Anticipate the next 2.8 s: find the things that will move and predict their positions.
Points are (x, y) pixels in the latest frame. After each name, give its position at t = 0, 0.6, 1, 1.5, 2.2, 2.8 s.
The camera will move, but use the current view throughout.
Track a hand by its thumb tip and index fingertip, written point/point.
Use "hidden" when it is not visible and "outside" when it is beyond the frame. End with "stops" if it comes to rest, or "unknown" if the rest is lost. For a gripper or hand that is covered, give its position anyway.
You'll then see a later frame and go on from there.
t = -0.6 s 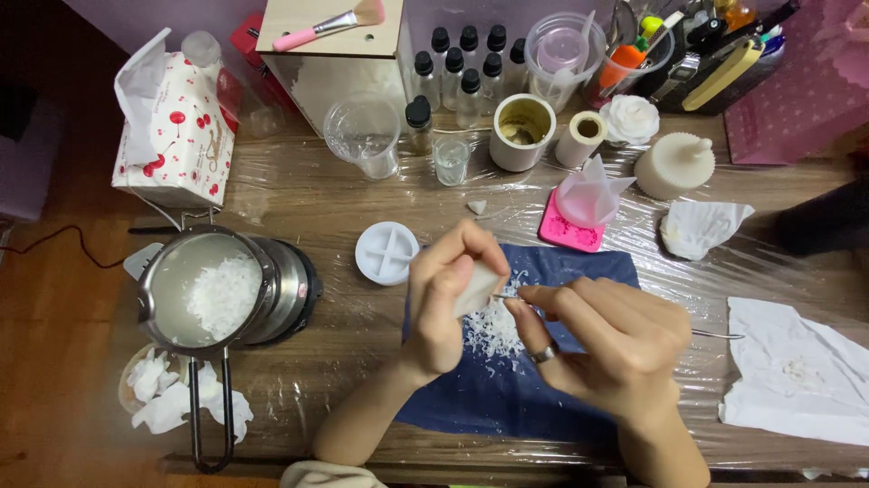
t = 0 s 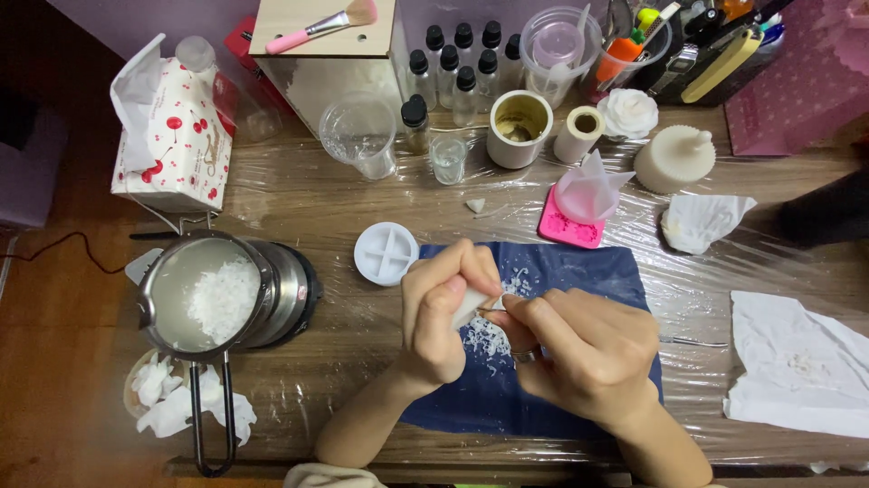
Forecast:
white wax block: (470, 304) (463, 313) (459, 292) (470, 275) (480, 283) (477, 298)
thin metal carving tool: (584, 317) (594, 325) (572, 323) (593, 321) (625, 331) (621, 335)
left hand: (463, 280)/(481, 301) (464, 291)/(480, 317) (454, 267)/(479, 281) (455, 245)/(495, 283) (476, 255)/(496, 297) (483, 265)/(484, 310)
right hand: (502, 307)/(518, 318) (491, 316)/(520, 334) (489, 308)/(506, 310) (524, 293)/(515, 284) (529, 299)/(535, 299) (508, 314)/(525, 310)

